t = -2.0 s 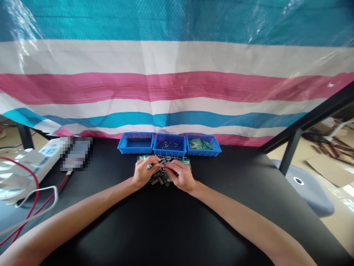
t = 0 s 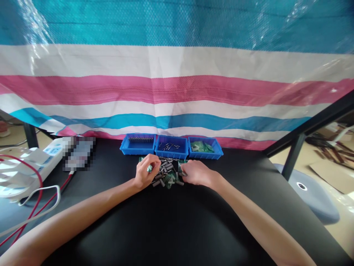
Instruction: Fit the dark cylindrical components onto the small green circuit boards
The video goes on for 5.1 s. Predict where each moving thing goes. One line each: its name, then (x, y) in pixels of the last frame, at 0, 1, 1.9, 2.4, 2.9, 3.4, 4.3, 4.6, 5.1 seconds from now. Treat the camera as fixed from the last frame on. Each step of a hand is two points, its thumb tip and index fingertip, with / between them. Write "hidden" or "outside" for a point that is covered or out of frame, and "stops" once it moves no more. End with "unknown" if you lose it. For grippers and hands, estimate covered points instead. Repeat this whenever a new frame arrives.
left hand: (159, 164)/(160, 164) (160, 164)/(160, 162) (163, 166)/(162, 164) (164, 164)/(167, 160) (161, 164)/(161, 161) (158, 162)/(163, 156) (164, 164)/(163, 159) stops
right hand: (185, 176)/(187, 176) (173, 164)/(170, 161) (171, 166)/(169, 163) (172, 165)/(168, 160) (173, 162)/(170, 160) (175, 161)/(170, 159) (168, 168)/(166, 162) (167, 169)/(165, 165) (170, 165)/(167, 165)

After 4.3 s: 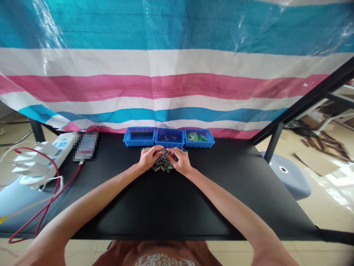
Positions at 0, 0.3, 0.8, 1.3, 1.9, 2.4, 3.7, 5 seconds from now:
dark cylindrical component: hidden hidden hidden hidden (166, 152) (163, 147) hidden (151, 133)
left hand: (163, 152)/(163, 148) (164, 154)/(163, 150) (163, 153)/(163, 150) (162, 153)/(164, 148) (162, 155)/(164, 150) (161, 148)/(162, 144) (150, 134)/(150, 132) (151, 133)/(153, 132)

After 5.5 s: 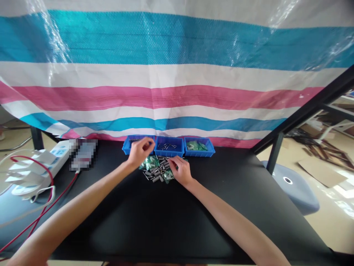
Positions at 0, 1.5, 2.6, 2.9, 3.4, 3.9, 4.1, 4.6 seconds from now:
left hand: (154, 144)/(153, 144) (164, 158)/(165, 157) (161, 161)/(159, 163) (162, 161)/(161, 161) (161, 162)/(163, 161) stops

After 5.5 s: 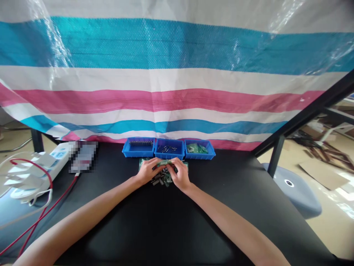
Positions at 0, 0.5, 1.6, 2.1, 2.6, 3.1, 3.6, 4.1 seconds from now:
small green circuit board: (163, 163) (163, 164) (162, 162) (163, 162) (162, 161) (161, 162) (163, 161) (180, 150)
small green circuit board: (169, 163) (168, 164) (167, 162) (167, 162) (167, 161) (166, 163) (167, 162) (181, 152)
left hand: (164, 166)/(164, 164) (163, 166)/(163, 164) (159, 164)/(160, 160) (161, 165)/(162, 161) (160, 164)/(161, 165) (162, 165)/(161, 165) (161, 165)/(162, 159) (158, 162)/(159, 156)
right hand: (168, 165)/(167, 165) (168, 166)/(166, 162) (169, 165)/(166, 165) (169, 165)/(167, 165) (168, 166)/(166, 164) (169, 166)/(167, 164) (167, 166)/(166, 166) (183, 148)/(182, 150)

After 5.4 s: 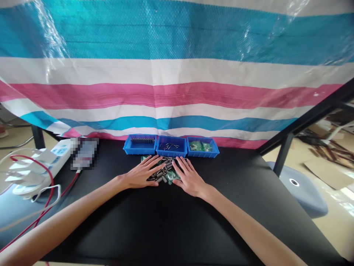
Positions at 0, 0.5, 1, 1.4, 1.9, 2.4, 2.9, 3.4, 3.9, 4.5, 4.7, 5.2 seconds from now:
left hand: (158, 187)/(166, 165) (156, 184)/(161, 162) (158, 189)/(164, 163) (162, 187)/(168, 164) (161, 183)/(166, 179) (161, 157)/(166, 155) (166, 162)/(170, 158) (164, 161)/(164, 158) stops
right hand: (172, 182)/(172, 163) (178, 181)/(177, 163) (176, 180)/(175, 167) (178, 177)/(176, 168) (179, 175)/(176, 168) (179, 161)/(175, 156) (173, 163)/(171, 159) (175, 162)/(174, 159) (174, 163)/(173, 160) stops

